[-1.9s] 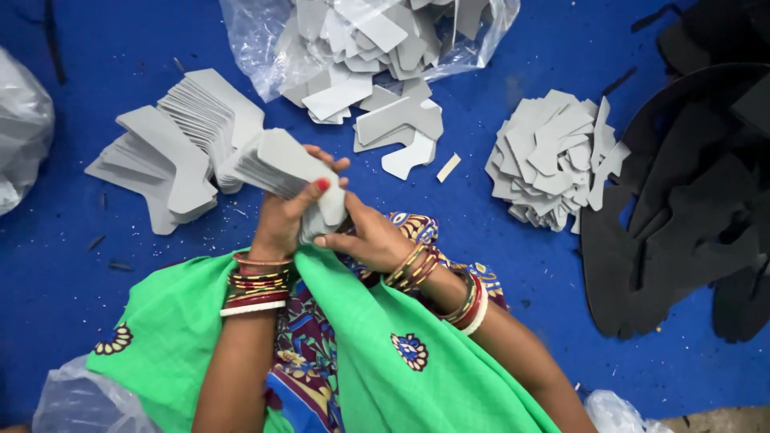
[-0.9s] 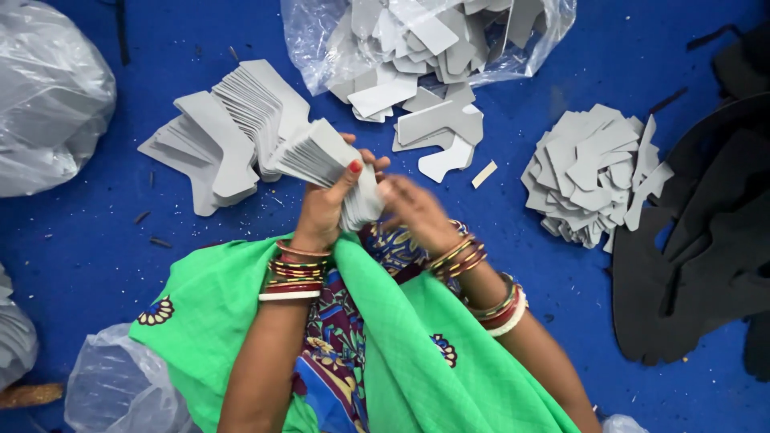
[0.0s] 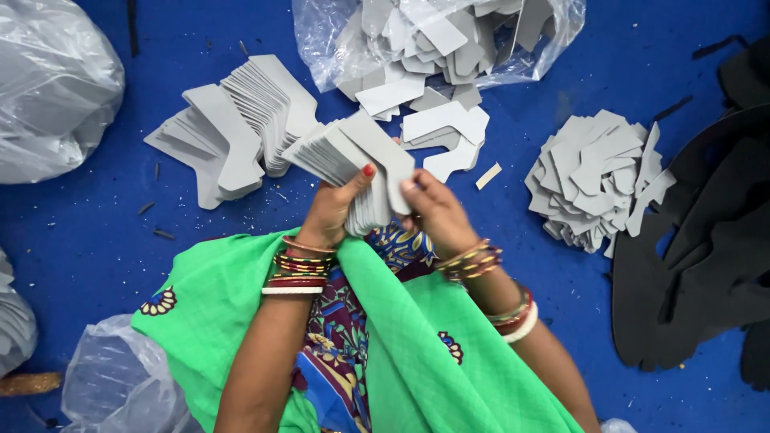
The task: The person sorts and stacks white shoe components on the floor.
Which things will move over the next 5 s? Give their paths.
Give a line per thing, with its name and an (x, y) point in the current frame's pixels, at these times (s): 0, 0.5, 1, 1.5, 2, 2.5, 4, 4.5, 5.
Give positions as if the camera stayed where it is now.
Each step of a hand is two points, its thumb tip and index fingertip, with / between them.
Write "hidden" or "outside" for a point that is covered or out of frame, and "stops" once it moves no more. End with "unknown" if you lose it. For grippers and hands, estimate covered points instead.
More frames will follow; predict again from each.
white angled shoe piece: (448, 118) (443, 121) (609, 151) hidden hidden hidden hidden hidden hidden
white angled shoe piece: (455, 159) (455, 159) (455, 159) (470, 135) (622, 156) hidden hidden hidden hidden
grey angled shoe piece: hidden hidden (440, 131) (440, 131) (440, 131) (439, 137) (460, 135) (395, 161) hidden
grey angled shoe piece: hidden hidden (447, 107) (447, 107) (447, 107) (447, 107) (447, 107) (447, 107) (463, 114)
left hand: (371, 169)/(373, 142) (369, 175)/(371, 141) (368, 161)/(369, 132) (370, 169)/(366, 142) (375, 167)/(373, 140) (368, 172)/(372, 144) (380, 176)/(381, 149) (384, 183)/(387, 143) (369, 170)/(376, 143)
right hand: (408, 182)/(399, 185) (453, 135)/(463, 107) (585, 166)/(611, 159) (438, 163)/(456, 159) (599, 181)/(624, 162) (463, 154)/(467, 141) (467, 162)/(474, 154) (407, 200)/(407, 187) (460, 136)/(481, 110)

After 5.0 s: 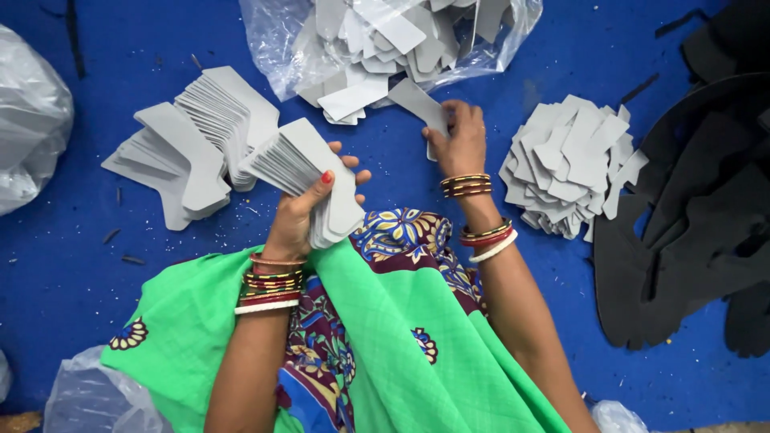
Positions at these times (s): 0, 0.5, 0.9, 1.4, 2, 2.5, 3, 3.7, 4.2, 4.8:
fanned stack of grey shoe pieces: (309, 174) (310, 175) (326, 177) (314, 171) (315, 168) (242, 180) (261, 176) (289, 176) (301, 175) (270, 174)
grey angled shoe piece: (425, 108) (446, 146) (400, 156) hidden hidden hidden hidden hidden hidden hidden
white angled shoe piece: hidden (417, 124) (417, 124) (416, 134) (602, 135) hidden hidden hidden hidden hidden
white angled shoe piece: (355, 95) (355, 95) (355, 95) (355, 95) (355, 95) (338, 101) (418, 155) (414, 156) (358, 131) (299, 159)
left hand: (330, 174)/(338, 145) (338, 177)/(343, 149) (354, 185)/(361, 152) (339, 175)/(344, 146) (340, 169)/(344, 142) (266, 164)/(254, 142) (276, 159)/(266, 137) (310, 168)/(304, 143) (319, 172)/(328, 151) (295, 174)/(305, 135)
right hand: (427, 130)/(446, 102) (463, 141)/(466, 134) (421, 171)/(425, 152) (419, 159)/(437, 131) (582, 161)/(611, 138) (352, 125)/(333, 72) (423, 183)/(395, 162) (419, 150)/(412, 119) (375, 168)/(373, 162) (333, 217)/(326, 210)

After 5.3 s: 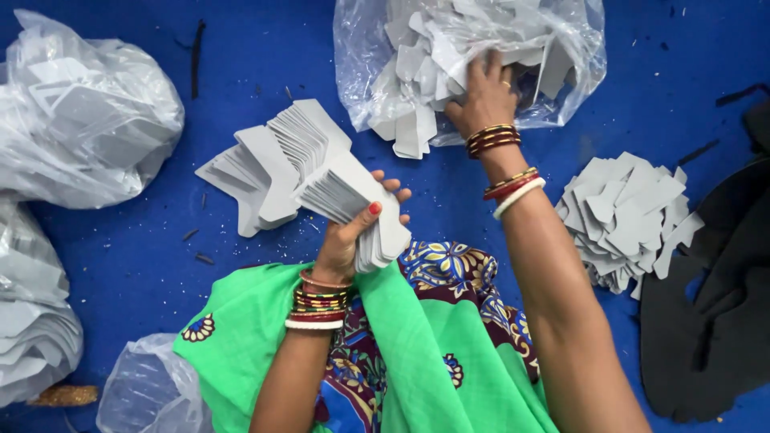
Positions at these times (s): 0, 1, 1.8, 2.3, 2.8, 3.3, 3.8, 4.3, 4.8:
handful of loose grey shoe pieces: (469, 60) (466, 141) (464, 153) stops
grey angled shoe piece: hidden (498, 143) (497, 157) (386, 194) hidden hidden hidden hidden hidden
white angled shoe piece: hidden hidden (421, 180) (421, 180) (421, 180) (421, 180) (453, 175) hidden hidden
grey angled shoe piece: hidden hidden hidden hidden hidden hidden hidden (496, 143) (517, 152)
left hand: (378, 206)/(380, 173) (373, 193)/(372, 163) (373, 201)/(371, 173) (390, 222)/(399, 189) (378, 213)/(375, 172) (382, 207)/(379, 174) (375, 208)/(371, 177) (384, 206)/(379, 177) (382, 210)/(376, 180)
right hand: (456, 103)/(479, 46) (485, 199)/(460, 160) (496, 184)/(504, 179) (411, 211)/(410, 200) (446, 176)/(447, 146) (441, 176)/(444, 142) (466, 166)/(471, 157) (545, 204)/(552, 195) (522, 190)/(527, 187)

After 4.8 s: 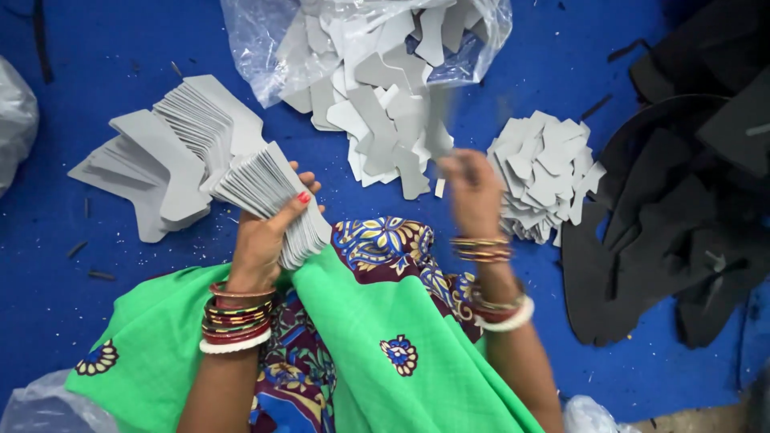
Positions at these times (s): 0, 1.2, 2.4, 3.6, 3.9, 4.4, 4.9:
fanned stack of grey shoe pieces: (277, 196) (275, 188) (275, 193) (275, 194) (269, 196) (271, 198) (258, 191)
grey angled shoe piece: (438, 124) (316, 164) hidden hidden hidden hidden hidden
grey angled shoe piece: hidden hidden (396, 138) (316, 179) (295, 189) hidden hidden
left hand: (305, 199)/(294, 167) (304, 195)/(302, 162) (310, 201)/(316, 168) (303, 205)/(314, 174) (297, 203)/(285, 152) (316, 202)/(290, 157) (288, 187)/(279, 151)
right hand: (446, 162)/(451, 158) (345, 189)/(348, 154) (331, 203)/(334, 176) (352, 206)/(340, 198) (340, 228)/(332, 185) (306, 250)/(316, 207) (402, 119)/(416, 93)

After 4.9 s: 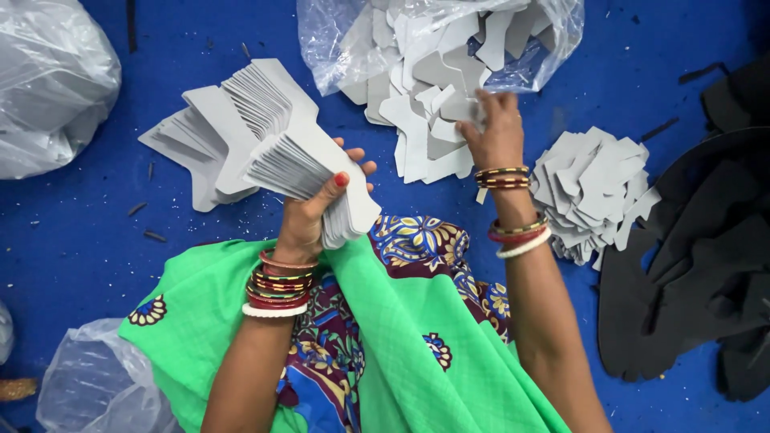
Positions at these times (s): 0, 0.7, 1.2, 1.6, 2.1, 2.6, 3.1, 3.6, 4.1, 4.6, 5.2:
fanned stack of grey shoe pieces: (315, 177) (318, 174) (313, 177) (318, 174) (322, 178) (325, 179) (332, 179) (330, 179) (330, 170) stops
grey angled shoe piece: (467, 111) (598, 171) hidden hidden hidden hidden hidden hidden hidden hidden hidden
white angled shoe piece: (410, 129) (410, 129) (409, 127) (394, 126) (340, 167) hidden hidden hidden hidden hidden hidden
white angled shoe piece: hidden (473, 136) (473, 136) (473, 136) (473, 136) (462, 134) (390, 169) (354, 175) hidden hidden hidden
grey angled shoe piece: hidden hidden hidden hidden (415, 128) (415, 128) (415, 128) (415, 128) (428, 153) (609, 179) hidden
left hand: (344, 176)/(339, 141) (347, 169)/(339, 141) (341, 171)/(331, 142) (343, 170)/(340, 143) (351, 188)/(352, 146) (356, 189)/(352, 147) (361, 191)/(370, 160) (354, 188)/(356, 148) (358, 177)/(359, 147) stops
right hand: (459, 122)/(476, 98) (619, 210)/(603, 190) (425, 141)/(424, 124) (412, 135)/(418, 123) (396, 199)/(377, 190) (469, 145)/(475, 120) (433, 163)/(419, 155) (402, 176)/(403, 163) (441, 181)/(447, 168) (607, 191)/(612, 185) (436, 167)/(441, 142)

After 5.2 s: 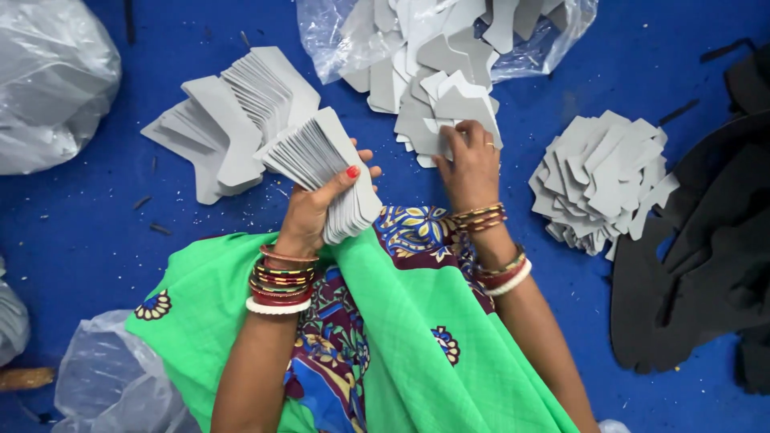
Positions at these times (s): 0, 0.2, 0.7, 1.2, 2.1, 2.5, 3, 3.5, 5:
fanned stack of grey shoe pieces: (322, 166) (326, 167) (360, 188) (344, 179) (344, 173) (344, 179) (337, 178) (328, 170) (318, 156)
grey angled shoe piece: (423, 132) (431, 140) (397, 171) (373, 176) hidden hidden hidden hidden hidden
grey angled shoe piece: (469, 108) (469, 108) (469, 108) (464, 114) (621, 160) (616, 159) hidden hidden hidden
white angled shoe piece: hidden hidden hidden hidden (475, 105) (460, 89) (468, 94) (313, 158) hidden
left hand: (354, 173)/(353, 143) (355, 172)/(356, 141) (384, 209)/(389, 182) (372, 201)/(377, 160) (376, 189)/(379, 156) (374, 195)/(377, 161) (366, 184)/(374, 159) (349, 176)/(367, 178) (352, 183)/(338, 173)
right hand: (437, 158)/(441, 133) (448, 165)/(454, 148) (410, 189)/(399, 192) (473, 129)/(473, 108) (631, 165)/(629, 146) (461, 109)/(462, 74) (471, 112)/(491, 103) (376, 185)/(366, 181) unknown

